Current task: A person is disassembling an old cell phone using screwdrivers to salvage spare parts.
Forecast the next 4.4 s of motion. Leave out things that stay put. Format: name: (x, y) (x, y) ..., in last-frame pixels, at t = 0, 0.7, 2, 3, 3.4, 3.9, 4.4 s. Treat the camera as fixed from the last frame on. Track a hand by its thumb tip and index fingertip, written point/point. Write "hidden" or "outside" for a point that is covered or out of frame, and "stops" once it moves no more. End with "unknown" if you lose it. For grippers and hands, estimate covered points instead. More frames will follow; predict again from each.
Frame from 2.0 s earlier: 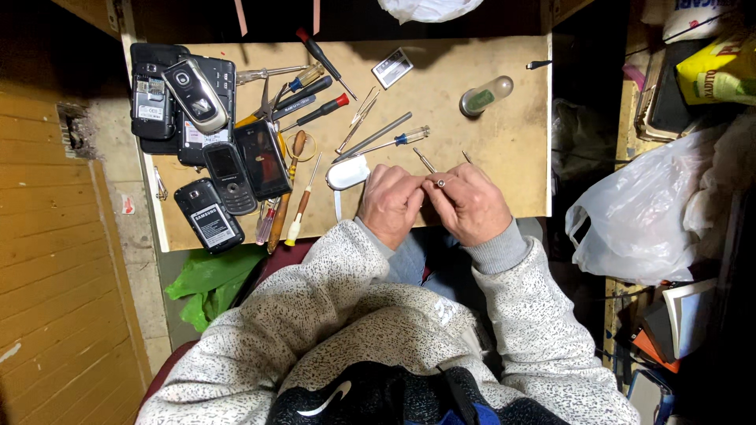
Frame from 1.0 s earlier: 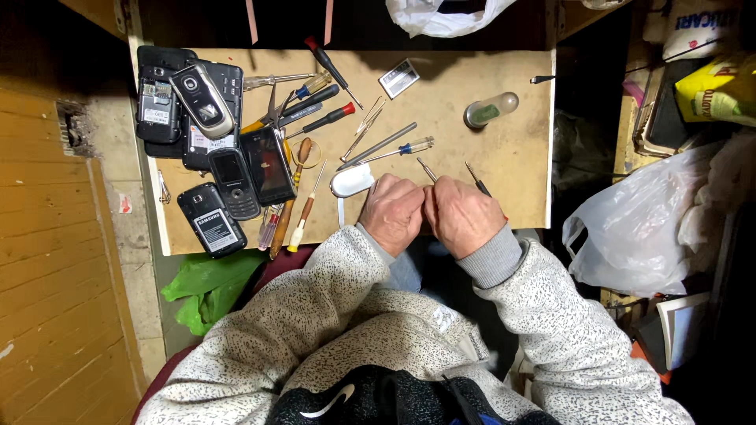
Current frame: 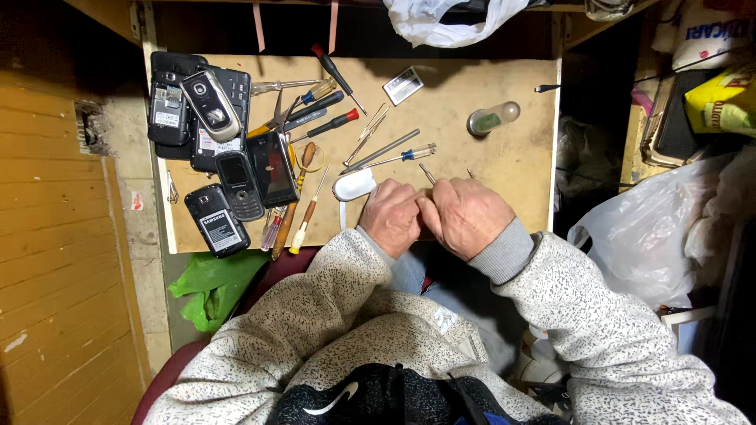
left hand: (419, 205)/(416, 216) (419, 209)/(415, 216) (418, 209)/(416, 215) (421, 204)/(423, 210) (421, 204)/(419, 210) (425, 228)/(428, 180) (428, 224)/(416, 191)
right hand: (423, 205)/(444, 206) (429, 210)/(442, 207) (437, 210)/(444, 205) (435, 213)/(447, 208) (435, 207)/(450, 206) (440, 208)/(451, 202) (458, 210)/(467, 203)

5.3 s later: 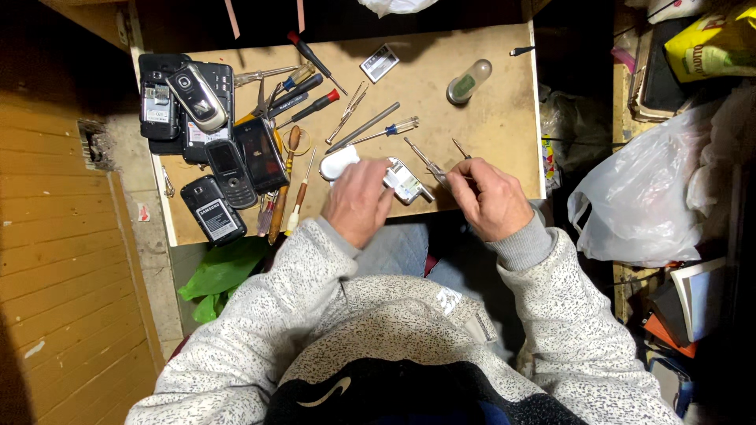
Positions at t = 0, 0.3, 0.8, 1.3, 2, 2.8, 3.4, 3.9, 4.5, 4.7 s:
white cell phone with antenna: (402, 181) (405, 181) (407, 185) (401, 186) (398, 185) hidden hidden hidden (390, 191) (398, 205)
thin silver precision screwdriver: (457, 176) (455, 175) (426, 178) hidden hidden hidden (400, 182) (401, 185) (402, 180) (400, 176)
left hand: (396, 194)/(395, 170) (393, 196)/(393, 166) (399, 205)/(393, 174) (402, 204)/(393, 176) (400, 204)/(393, 177) (385, 188)/(388, 196) (386, 186)/(396, 186) (393, 197)/(388, 180) (407, 216)/(401, 217) (404, 208)/(390, 209)
right hand: (449, 177)/(453, 177) (446, 176)/(448, 171) (425, 181)/(427, 177) (410, 181)/(410, 174) (407, 184)/(412, 179) (393, 191)/(404, 185) (390, 184)/(400, 185) (391, 184)/(401, 186) (393, 180)/(407, 180) (396, 178)/(412, 179)

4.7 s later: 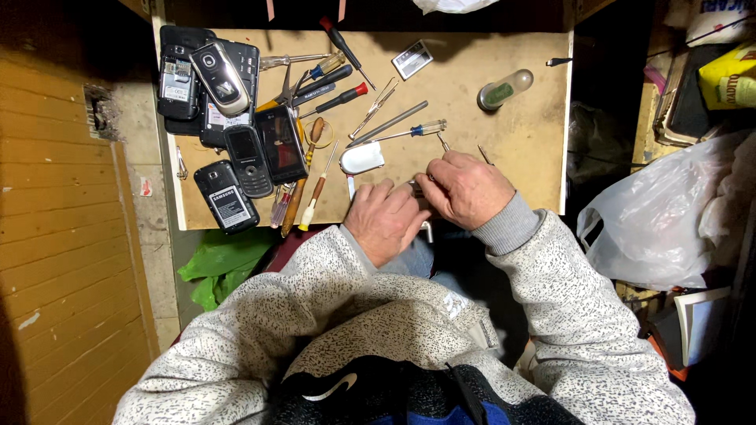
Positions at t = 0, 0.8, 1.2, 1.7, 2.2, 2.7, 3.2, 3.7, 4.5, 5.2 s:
white cell phone with antenna: (419, 208) (417, 181) stops
left hand: (426, 212)/(410, 211) (409, 180)/(422, 170) (413, 196)/(423, 185) (412, 187)/(420, 200) (413, 190)/(416, 197) (416, 187)/(423, 195) (413, 189)/(414, 198) stops
right hand: (421, 180)/(437, 182) (416, 187)/(433, 195) (414, 191)/(432, 194) (418, 188)/(439, 195) (426, 196)/(436, 194) (426, 189)/(448, 194) (424, 197)/(437, 195) (417, 200)/(435, 198) (425, 203)/(432, 197) (428, 197)/(434, 194)

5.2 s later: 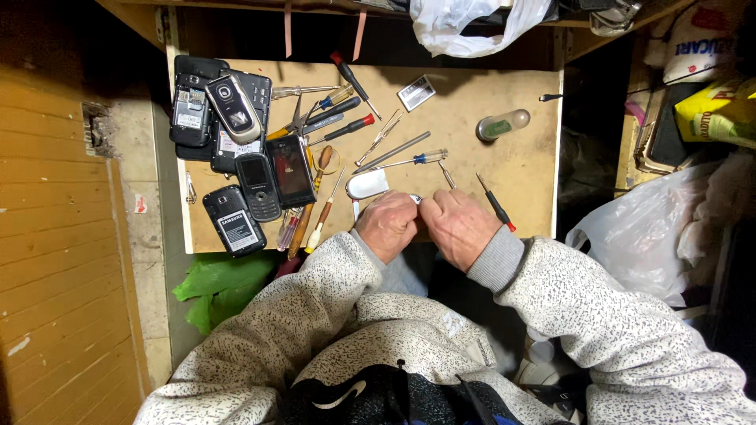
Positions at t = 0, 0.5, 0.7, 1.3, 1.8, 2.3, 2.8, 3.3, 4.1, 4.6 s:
left hand: (411, 216)/(409, 223) (411, 217)/(414, 226) (413, 216)/(414, 223) (412, 216)/(413, 224) (412, 215)/(414, 223) (414, 214)/(419, 221) (409, 218)/(428, 195) (390, 211)/(412, 191) (390, 212)/(397, 191) (407, 233)/(414, 199)
right hand: (428, 221)/(433, 218) (427, 228)/(438, 225) (427, 224)/(434, 220) (424, 222)/(432, 219) (429, 221)/(438, 218) (430, 222)/(437, 220) (433, 216)/(441, 216) (436, 219)/(448, 214) (465, 243)/(463, 240) (471, 243)/(471, 239)

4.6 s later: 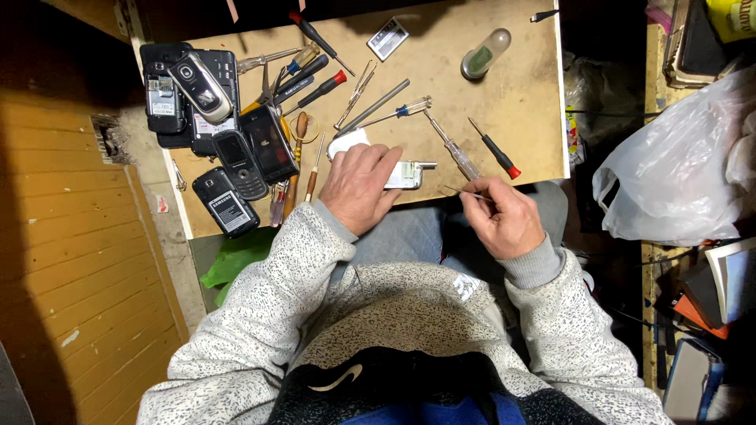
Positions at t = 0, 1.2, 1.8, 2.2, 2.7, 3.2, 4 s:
thin silver precision screwdriver: (468, 194) (425, 173) hidden hidden hidden hidden hidden
left hand: (400, 194)/(401, 157) (407, 182)/(396, 148) (397, 191)/(390, 146) (393, 189)/(384, 161) (393, 189)/(382, 163) (393, 189)/(383, 162) (405, 145)/(422, 137)
right hand: (467, 195)/(467, 191) (427, 179)/(432, 174) (414, 177)/(428, 172) (424, 174)/(434, 172) (419, 179)/(430, 176) (421, 182)/(432, 178) (418, 186)/(430, 177)

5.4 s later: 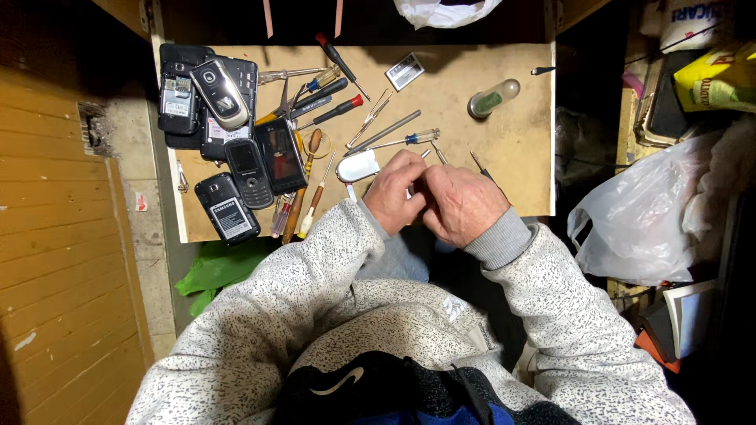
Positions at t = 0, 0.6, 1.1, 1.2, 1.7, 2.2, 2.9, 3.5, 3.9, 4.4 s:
left hand: (423, 190)/(430, 179) (423, 185)/(428, 190) (426, 189)/(429, 184) (426, 189)/(429, 183) (423, 186)/(423, 189) stops
right hand: (424, 208)/(436, 190) (430, 187)/(448, 194) (427, 193)/(443, 194) stops

